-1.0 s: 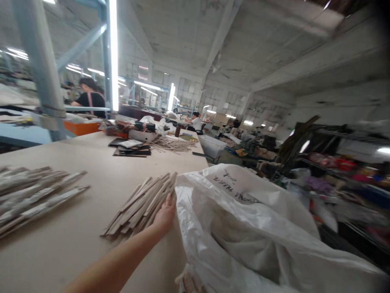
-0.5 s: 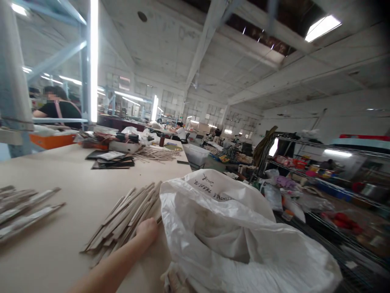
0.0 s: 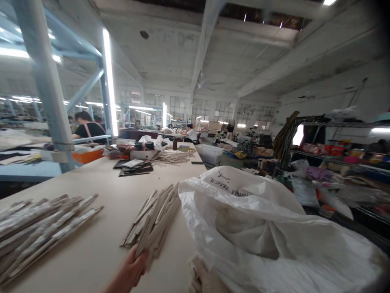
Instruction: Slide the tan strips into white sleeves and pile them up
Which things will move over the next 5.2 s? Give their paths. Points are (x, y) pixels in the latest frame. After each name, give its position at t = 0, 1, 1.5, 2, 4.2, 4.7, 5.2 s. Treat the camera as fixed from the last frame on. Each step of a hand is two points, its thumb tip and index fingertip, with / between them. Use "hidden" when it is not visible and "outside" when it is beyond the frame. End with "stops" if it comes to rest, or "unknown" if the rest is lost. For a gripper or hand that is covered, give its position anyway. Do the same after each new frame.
first bunch of tan strips: (148, 232) outside outside outside hidden (136, 290) (138, 267)
tan strip: hidden (144, 278) outside outside (177, 258) stops
tan strip: hidden hidden (158, 263) (144, 275) outside (172, 275) (159, 263)
left hand: (151, 246)/(147, 256) outside outside outside unknown
right hand: (194, 254)/(195, 273) (186, 254)/(188, 268) (181, 255)/(187, 273) (182, 270)/(175, 292) (192, 260)/(195, 280) outside (184, 271)/(168, 280)

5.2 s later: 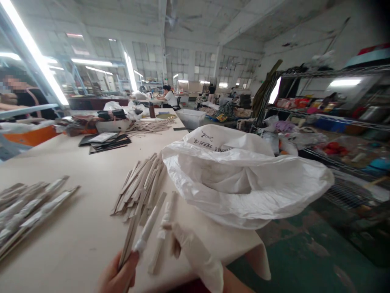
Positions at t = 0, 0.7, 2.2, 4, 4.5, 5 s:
first bunch of tan strips: (132, 230) (162, 207) (185, 198) (184, 180) (170, 215) (164, 231)
tan strip: (149, 224) hidden hidden hidden hidden (171, 213)
tan strip: hidden hidden hidden hidden (183, 204) (179, 230)
bunch of white sleeves: hidden hidden (217, 200) (200, 234) (209, 206) (206, 200)
left hand: (145, 243)/(140, 260) (172, 222)/(169, 223) (199, 206)/(194, 205) (191, 189)/(188, 194) (173, 226)/(174, 229) unknown
right hand: (174, 224)/(161, 233) (219, 175)/(221, 176) (210, 195)/(205, 194) (192, 220)/(190, 227) (204, 194)/(205, 200) (195, 199)/(197, 207)

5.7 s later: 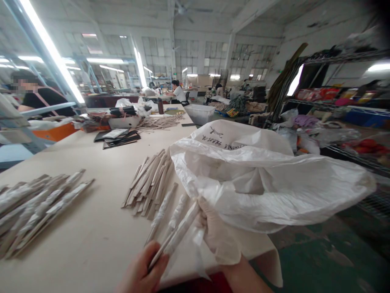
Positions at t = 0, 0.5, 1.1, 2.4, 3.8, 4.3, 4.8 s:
first bunch of tan strips: (161, 251) (162, 235) (180, 211) (180, 186) (180, 237) (191, 221) (161, 216)
tan strip: (183, 230) (176, 219) hidden (170, 222) stops
bunch of white sleeves: (202, 220) (187, 243) (184, 251) (199, 237) hidden (184, 265) (204, 241)
left hand: (171, 247)/(163, 260) (166, 244)/(161, 257) (182, 219)/(180, 225) (182, 195)/(180, 202) (178, 252)/(175, 262) (171, 251)/(170, 267) (157, 236)/(156, 241)
right hand: (197, 206)/(200, 221) (186, 218)/(187, 228) (183, 220)/(178, 220) (197, 213)/(193, 230) unknown

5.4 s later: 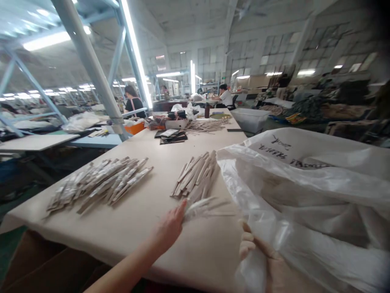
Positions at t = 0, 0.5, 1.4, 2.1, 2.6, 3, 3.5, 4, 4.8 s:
first bunch of tan strips: (198, 207) (182, 200) (151, 187) (151, 187) hidden hidden hidden hidden hidden
bunch of white sleeves: (253, 256) (230, 239) (244, 254) (257, 252) (244, 239) (245, 234) (246, 228) (248, 227) (229, 224)
second bunch of tan strips: hidden hidden hidden (210, 176) (184, 172) (187, 197) hidden hidden (180, 221)
tan strip: hidden hidden hidden hidden hidden (212, 196) (199, 228) (201, 232) (205, 226)
right hand: (247, 236)/(244, 223) (230, 222)/(226, 216) (234, 239)/(226, 248) (269, 226)/(260, 224) (247, 219)/(243, 217) (250, 209)/(248, 217) (246, 209)/(248, 207) (247, 210)/(248, 219) (218, 217)/(214, 227)

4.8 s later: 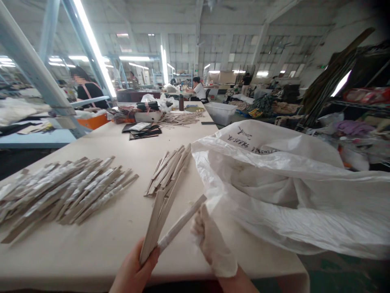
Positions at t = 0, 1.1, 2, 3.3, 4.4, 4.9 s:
bunch of white sleeves: (204, 216) (184, 224) (195, 209) (192, 209) (194, 204) (188, 207)
second bunch of tan strips: (155, 224) (137, 208) (126, 235) (157, 221) (148, 227) (152, 222)
tan strip: (182, 223) (118, 198) stops
tan strip: hidden hidden (147, 235) (168, 225) (170, 219) (172, 215)
left hand: (165, 246)/(160, 251) (141, 220)/(139, 223) (131, 259)/(125, 277) (156, 243)/(154, 250) (154, 242)/(151, 248) (159, 238)/(156, 239)
right hand: (194, 212)/(190, 221) (182, 211)/(180, 214) (186, 201)/(187, 202) (182, 208)/(184, 220) (185, 202)/(186, 211) unknown

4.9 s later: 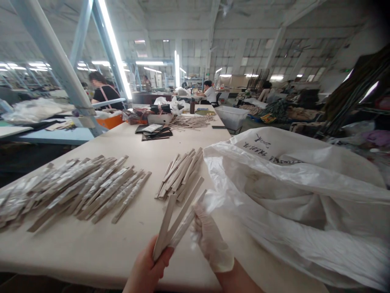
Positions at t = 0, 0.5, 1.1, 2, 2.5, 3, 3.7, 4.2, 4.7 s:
bunch of white sleeves: (203, 215) (197, 218) (197, 224) (206, 208) (205, 212) (204, 217) (193, 232) (191, 248) (195, 235)
second bunch of tan strips: (166, 226) (149, 218) (172, 214) (164, 220) (160, 224) (157, 231) (169, 208) (176, 194) (192, 200)
tan strip: (187, 221) (168, 213) (135, 197) (135, 197) (135, 197) (135, 197) hidden hidden hidden
tan strip: hidden hidden (193, 196) (171, 250) (189, 200) (182, 227) (137, 196) stops
left hand: (173, 245)/(169, 244) (157, 231)/(153, 236) (176, 231)/(173, 231) unknown

